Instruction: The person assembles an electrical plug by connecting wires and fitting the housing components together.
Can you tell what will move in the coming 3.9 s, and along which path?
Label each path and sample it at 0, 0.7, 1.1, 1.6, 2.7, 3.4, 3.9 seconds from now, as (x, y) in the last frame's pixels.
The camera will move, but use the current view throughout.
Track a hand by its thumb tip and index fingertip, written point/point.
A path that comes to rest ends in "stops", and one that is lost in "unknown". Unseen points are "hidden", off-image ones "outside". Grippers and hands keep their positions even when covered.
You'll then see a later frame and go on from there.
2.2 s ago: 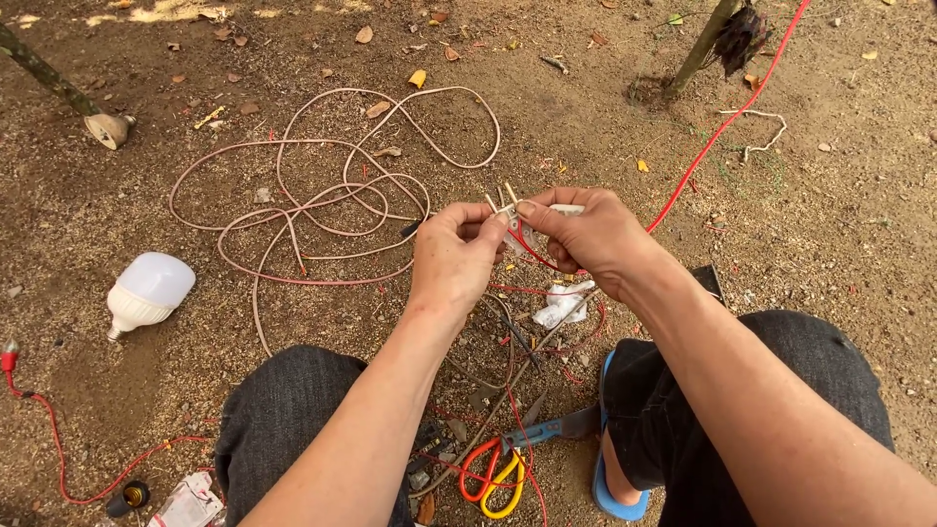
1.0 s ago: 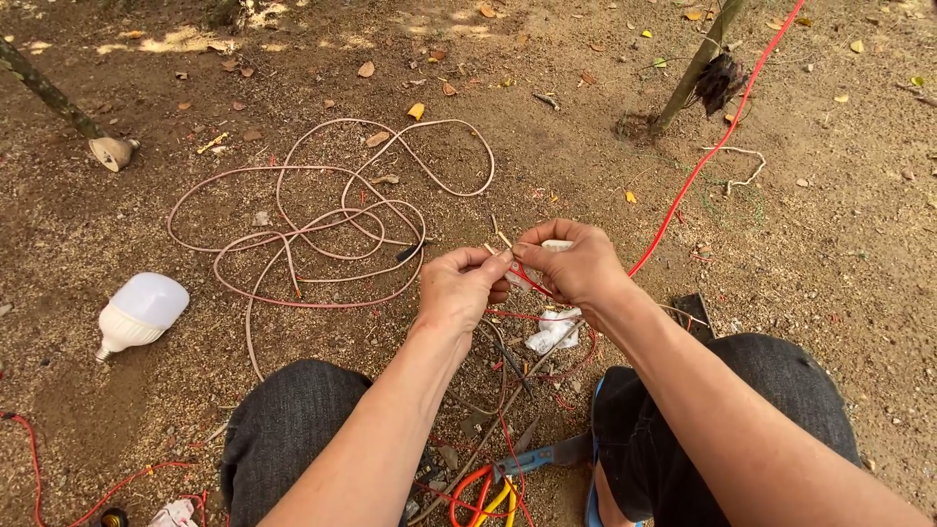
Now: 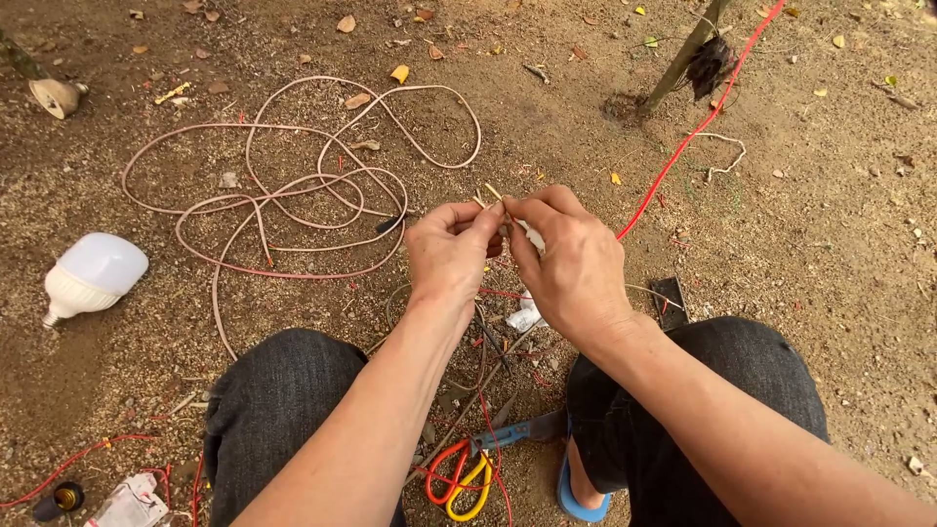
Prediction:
white two-pin plug body: (501, 214) (526, 208) (535, 188) (526, 222) (511, 240) stops
white plug cover: (533, 236) (585, 208) (597, 197) (582, 210) (546, 231) stops
red power cable: (685, 142) (690, 136) (637, 108) (698, 143) (699, 153) stops
left hand: (499, 207)/(493, 208) (524, 212)/(523, 211) (533, 197)/(532, 190) (525, 219)/(520, 218) (504, 232)/(500, 242) stops
right hand: (517, 230)/(503, 212) (533, 204)/(539, 199) (557, 185)/(543, 179) (538, 203)/(537, 207) (530, 237)/(513, 230) stops

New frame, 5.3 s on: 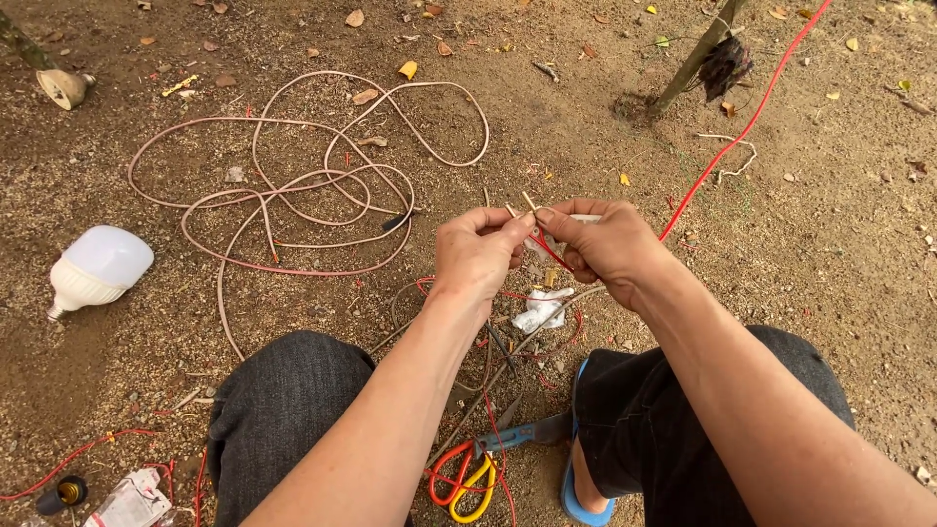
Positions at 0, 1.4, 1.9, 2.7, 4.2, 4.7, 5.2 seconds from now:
white two-pin plug body: (531, 231) (536, 239) (535, 240) (533, 241) (501, 211) stops
white plug cover: (586, 218) (579, 241) (577, 240) (574, 241) (580, 204) (564, 195) (541, 212)
red power cable: (728, 148) (728, 146) (726, 146) (722, 149) (700, 138) (700, 139) (697, 146)
left hand: (530, 221)/(519, 221) (530, 221)/(504, 216) (531, 212)/(517, 214) (523, 213)/(518, 210) (486, 186)/(479, 184) (486, 185)/(477, 185) (490, 188)/(485, 188)
right hand: (542, 214)/(547, 225) (545, 216)/(543, 226) (544, 217)/(541, 228) (537, 217)/(535, 227) (561, 223)/(553, 194) (546, 204)/(538, 184) (499, 225)/(520, 189)

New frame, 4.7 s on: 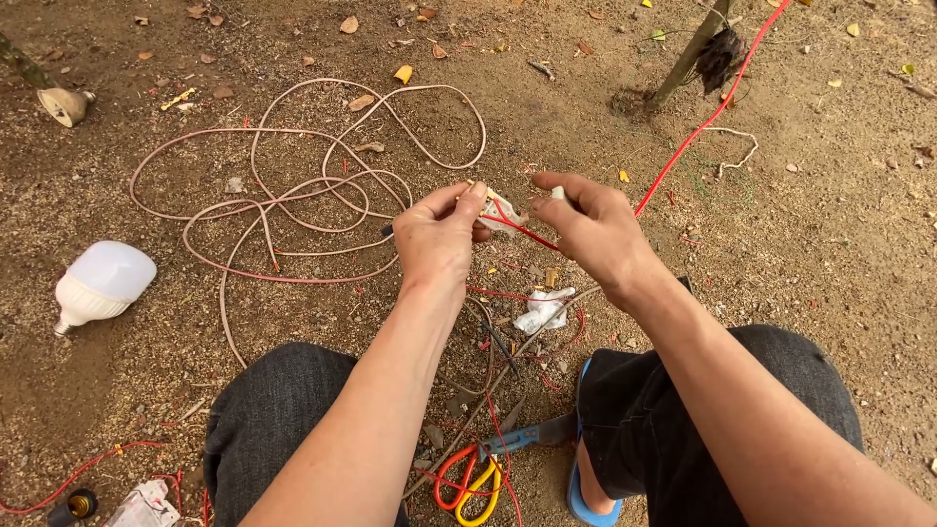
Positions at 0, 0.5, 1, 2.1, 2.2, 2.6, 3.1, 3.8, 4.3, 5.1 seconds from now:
white two-pin plug body: (496, 212) (498, 213) (502, 217) (502, 234) (502, 233) (503, 235) (507, 216) (506, 217) (498, 218) (494, 219)
white plug cover: (558, 195) (535, 213) (526, 221) (513, 229) (512, 229) (512, 232) (517, 217) (518, 217) (508, 217) (503, 218)
left hand: (480, 187)/(472, 187) (484, 190)/(479, 190) (496, 198)/(489, 196) (486, 209)/(481, 215) (487, 208)/(482, 214) (488, 214)/(482, 218) (518, 208)/(494, 191) (511, 207)/(492, 196) (493, 205)/(479, 200) (489, 205)/(476, 206)
right hand: (540, 204)/(532, 184) (493, 227)/(513, 190) (489, 233)/(519, 197) (506, 243)/(505, 212) (503, 242)/(506, 211) (503, 248)/(500, 211) (504, 235)/(519, 176) (510, 236)/(521, 173) (497, 243)/(509, 194) (511, 238)/(511, 213)

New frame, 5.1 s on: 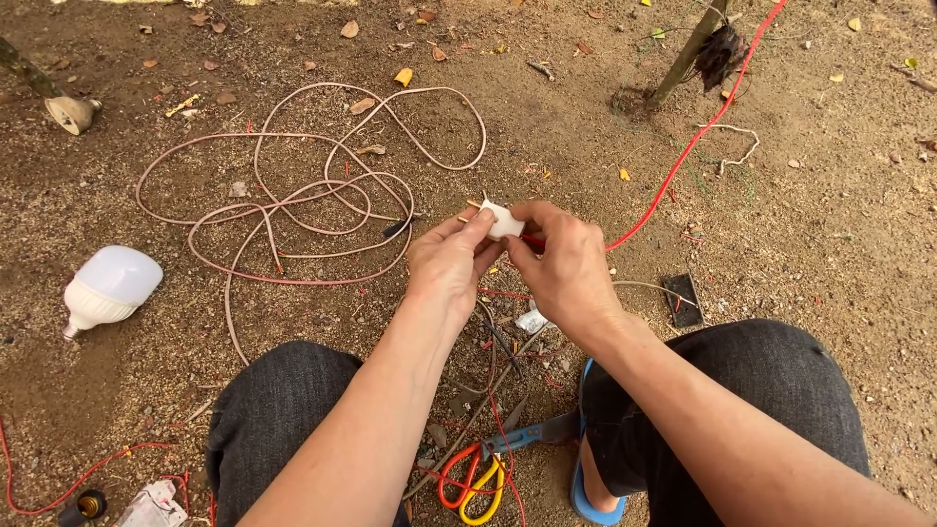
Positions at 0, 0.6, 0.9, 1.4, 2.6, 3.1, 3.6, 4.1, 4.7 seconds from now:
white two-pin plug body: (495, 222) (487, 218) (502, 216) (502, 199) (536, 206) (563, 224) (515, 190) (515, 204) (499, 189)
white plug cover: (504, 221) (495, 218) (507, 219) (507, 210) (539, 215) (566, 231) (520, 197) (513, 212) (496, 199)
red power cable: (691, 143) (693, 134) (706, 140) (689, 125) (666, 91) (689, 111) (655, 101) (680, 109) (669, 111)
left hand: (489, 209)/(477, 210) (484, 208)/(468, 205) (511, 212)/(488, 186) (512, 206)/(487, 166) (538, 224)/(541, 217) (558, 253)/(561, 248) (514, 209)/(521, 193) (517, 219)/(521, 201) (506, 203)/(508, 201)
right hand: (512, 241)/(511, 217) (512, 230)/(504, 216) (521, 240)/(516, 223) (522, 209)/(506, 193) (639, 110)/(576, 162) (659, 102)/(552, 156) (568, 152)/(549, 143) (536, 157)/(536, 169) (519, 182)/(508, 169)

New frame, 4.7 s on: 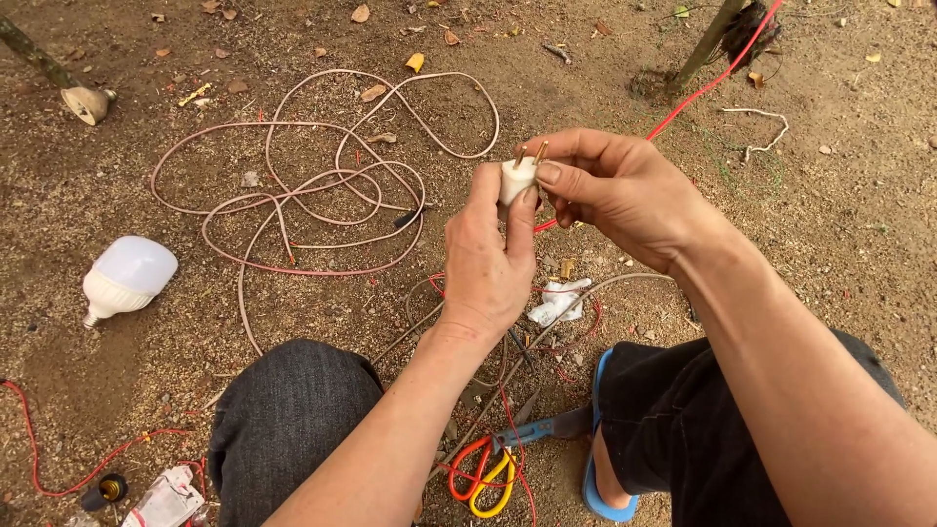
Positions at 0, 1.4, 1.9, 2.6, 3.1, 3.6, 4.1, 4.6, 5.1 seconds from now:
white two-pin plug body: (518, 174) (561, 229) (557, 216) (480, 179) (510, 164) (506, 177) (520, 172) (517, 180) (507, 198)
white plug cover: (515, 184) (560, 236) (558, 222) (486, 184) (514, 157) (509, 172) (525, 177) (522, 179) (512, 198)
red power cable: (706, 88) (726, 114) (746, 113) (708, 99) (740, 105) (733, 103) (734, 111) (743, 117) (744, 116)
left hand: (526, 189)/(528, 186) (573, 250)/(570, 249) (573, 232)/(572, 233) (499, 186)/(488, 169) (505, 174)/(506, 135) (495, 180)/(509, 158) (499, 146)/(497, 134) (488, 151)/(495, 158) (494, 169)/(499, 165)
right hand: (540, 166)/(528, 153) (619, 98)/(549, 184) (634, 95)/(553, 127) (512, 212)/(497, 197) (537, 179)/(520, 162) (519, 193)/(506, 173) (520, 197)/(511, 193) (521, 199)/(511, 206) (511, 211)/(506, 239)

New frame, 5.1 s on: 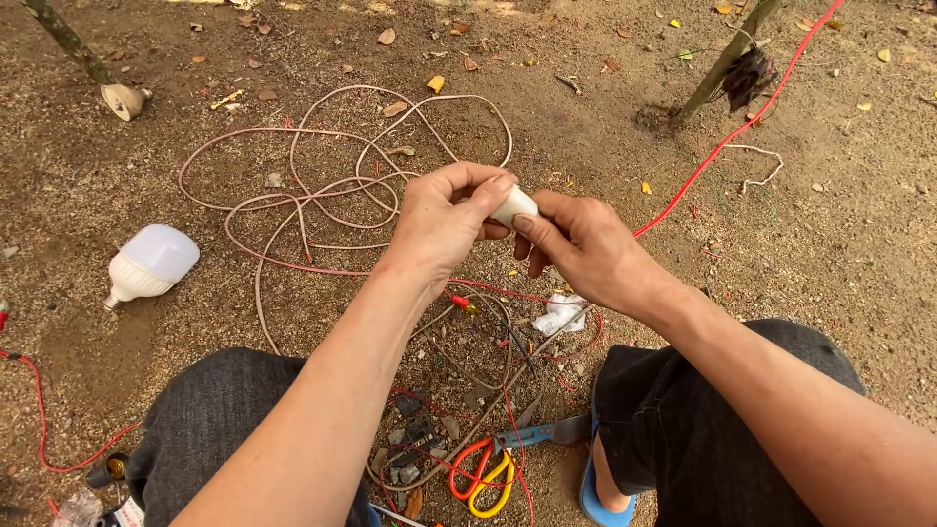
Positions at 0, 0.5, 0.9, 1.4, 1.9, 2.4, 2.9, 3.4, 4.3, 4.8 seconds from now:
white two-pin plug body: (512, 206) (518, 203) (535, 195) (528, 171) (526, 185) (531, 171) (525, 190) (523, 189) (512, 185) (523, 179)
white plug cover: (517, 206) (522, 201) (540, 186) (533, 174) (527, 192) (531, 179) (526, 199) (525, 198) (518, 187) (531, 177)
red power cable: (728, 139) (728, 141) (734, 147) (734, 134) (694, 118) (702, 118) (693, 113) (691, 110) (726, 142) (724, 141)
left hand: (502, 179)/(506, 176) (498, 178)/(508, 172) (523, 178)/(527, 160) (533, 183)/(528, 152) (537, 197)/(550, 167) (543, 196)/(544, 147) (536, 211)/(544, 187) (541, 211)/(541, 186) (518, 159)/(515, 172) (514, 160)/(518, 158)
right hand: (516, 218)/(511, 244) (525, 202)/(524, 236) (531, 200)/(518, 177) (538, 181)/(519, 167) (532, 204)/(518, 187) (533, 191)/(516, 195) (524, 208)/(524, 227) (529, 208)/(536, 231) (530, 190)/(526, 244) (537, 195)/(534, 199)

